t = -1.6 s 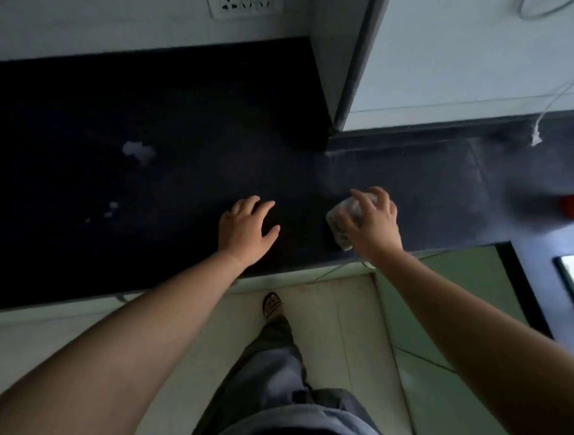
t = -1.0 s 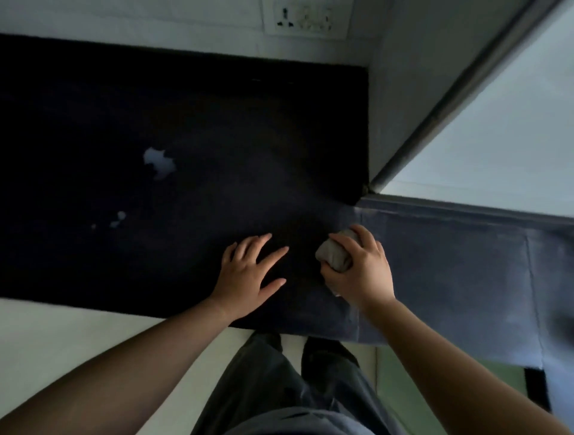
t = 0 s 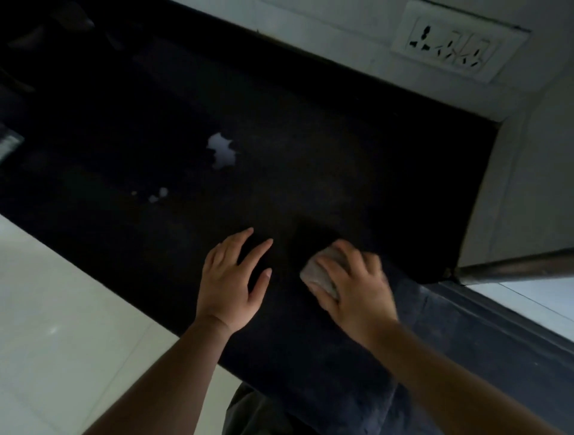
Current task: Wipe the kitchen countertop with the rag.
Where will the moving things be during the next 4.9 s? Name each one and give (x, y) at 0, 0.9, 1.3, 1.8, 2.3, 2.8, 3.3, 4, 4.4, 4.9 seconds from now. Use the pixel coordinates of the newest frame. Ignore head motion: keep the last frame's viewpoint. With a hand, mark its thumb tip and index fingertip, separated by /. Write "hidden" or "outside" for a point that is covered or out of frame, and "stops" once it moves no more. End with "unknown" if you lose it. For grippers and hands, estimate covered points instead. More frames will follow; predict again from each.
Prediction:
gray rag: (322, 272) (266, 256) (263, 197) (274, 184) (255, 197) (260, 158) (257, 130) (260, 140) (234, 111) (245, 125)
left hand: (266, 269)/(267, 242) (223, 262)/(228, 238) (209, 261)/(217, 235) (209, 260)/(218, 236) (204, 225)/(214, 205) (185, 127)/(196, 110) stops
right hand: (316, 284)/(320, 258) (251, 265)/(265, 248) (248, 196)/(267, 184) (262, 180)/(282, 171) (242, 196)/(261, 187) (248, 153)/(271, 152) (246, 125)/(268, 123) (247, 136)/(270, 137) (222, 110)/(239, 105) (235, 122)/(254, 118)

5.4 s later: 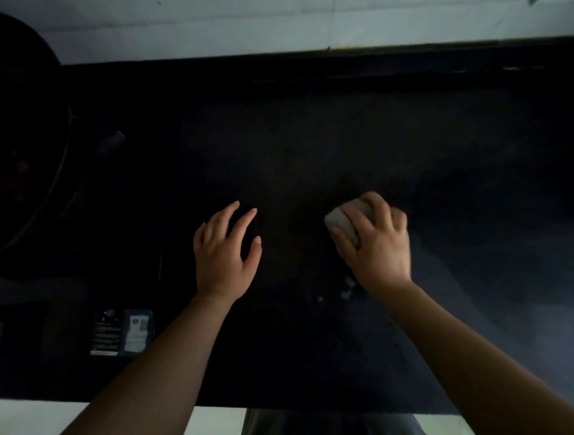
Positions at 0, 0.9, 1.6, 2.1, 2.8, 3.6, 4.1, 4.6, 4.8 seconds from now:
gray rag: (347, 221) (285, 177) (302, 218) (342, 249) (335, 251) (345, 315) (256, 347) (218, 325) (223, 258)
left hand: (257, 236)/(251, 211) (256, 237)/(250, 212) (256, 238)/(251, 212) (259, 240)/(253, 215) (250, 295)/(241, 266) (250, 296)/(242, 267) (157, 321)/(158, 289) stops
right hand: (336, 226)/(345, 210) (275, 184)/(283, 166) (296, 229)/(298, 205) (333, 254)/(342, 237) (320, 256)/(331, 239) (334, 325)/(342, 301) (245, 362)/(256, 330) (202, 336)/(217, 310) (207, 263)/(224, 240)

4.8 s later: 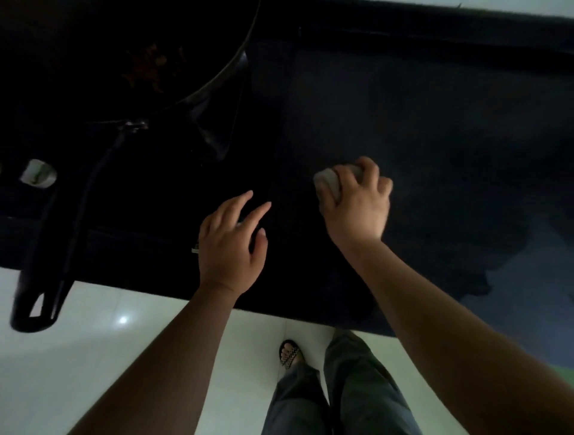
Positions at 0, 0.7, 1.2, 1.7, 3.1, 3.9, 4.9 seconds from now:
gray rag: (335, 182) (330, 126) (323, 67) (327, 67) (381, 213) (359, 315) outside
left hand: (259, 228)/(264, 203) (283, 139)/(277, 121) (277, 136)/(275, 115) (278, 136)/(275, 114) (309, 254)/(307, 226) (264, 347)/(250, 314) outside
right hand: (322, 182)/(335, 167) (323, 132)/(327, 114) (314, 66)/(320, 57) (319, 67)/(324, 55) (368, 223)/(370, 201) (341, 300)/(335, 298) outside

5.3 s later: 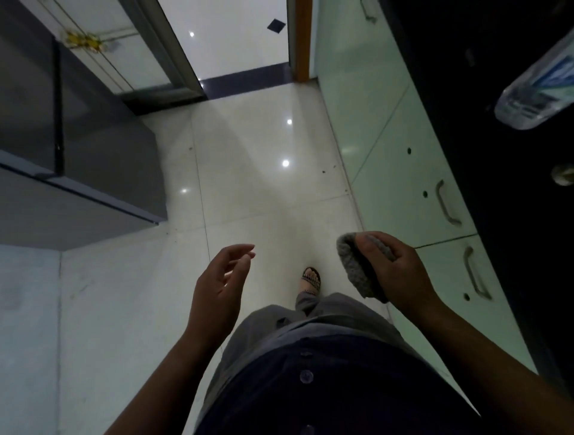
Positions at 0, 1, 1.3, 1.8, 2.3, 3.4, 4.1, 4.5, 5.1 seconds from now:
gray rag: (361, 264) (363, 25) outside (463, 5) outside outside outside outside outside
left hand: (246, 257)/(258, 249) outside outside outside outside outside outside outside outside
right hand: (356, 236)/(351, 240) (375, 7)/(370, 13) outside outside/(467, 4) outside outside outside outside outside

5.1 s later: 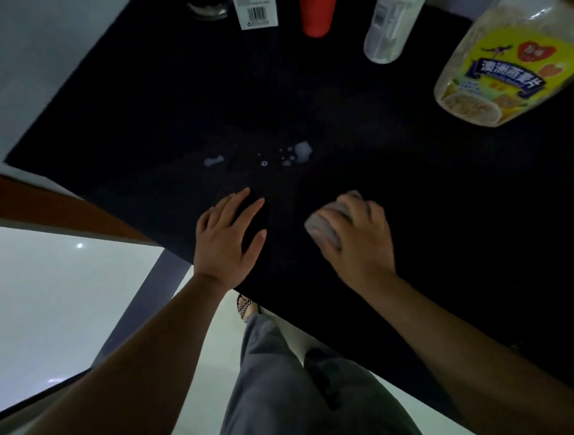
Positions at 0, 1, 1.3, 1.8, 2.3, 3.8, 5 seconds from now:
gray rag: (328, 222) (337, 198) (352, 114) (341, 126) (298, 155) (219, 132) (217, 73)
left hand: (261, 229)/(258, 199) (262, 228)/(260, 201) (249, 116)/(255, 102) (247, 101)/(259, 84) (247, 102)/(261, 86) (151, 159)/(153, 137) (145, 117)/(154, 101)
right hand: (315, 234)/(321, 214) (322, 205)/(335, 189) (346, 106)/(365, 101) (334, 115)/(354, 118) (284, 149)/(305, 148) (207, 126)/(224, 121) (207, 64)/(224, 59)

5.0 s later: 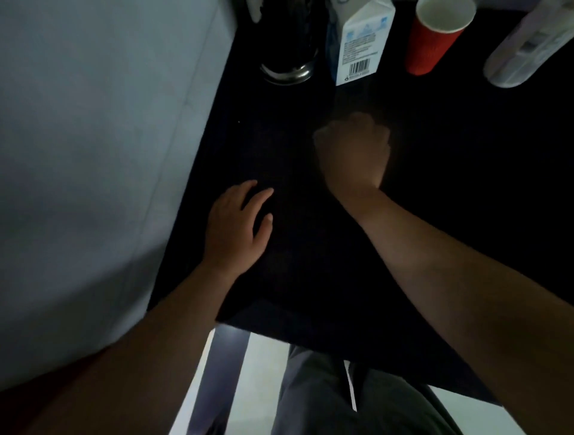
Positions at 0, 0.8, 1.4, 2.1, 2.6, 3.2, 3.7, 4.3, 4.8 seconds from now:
gray rag: (330, 142) (284, 152) (392, 227) outside outside (540, 217) (516, 186) (504, 297) (501, 303)
left hand: (268, 212)/(266, 189) (261, 199)/(260, 174) (336, 283)/(337, 251) (517, 316)/(524, 287) (516, 315)/(523, 285) (435, 233)/(439, 205) (430, 225)/(439, 201) (445, 227)/(448, 204) (434, 266)/(434, 235)
right hand: (323, 137)/(333, 124) (277, 156)/(285, 142) (379, 233)/(391, 214) outside outside (529, 217)/(542, 204) (511, 180)/(524, 172) (499, 288)/(515, 271) (462, 302)/(492, 281)

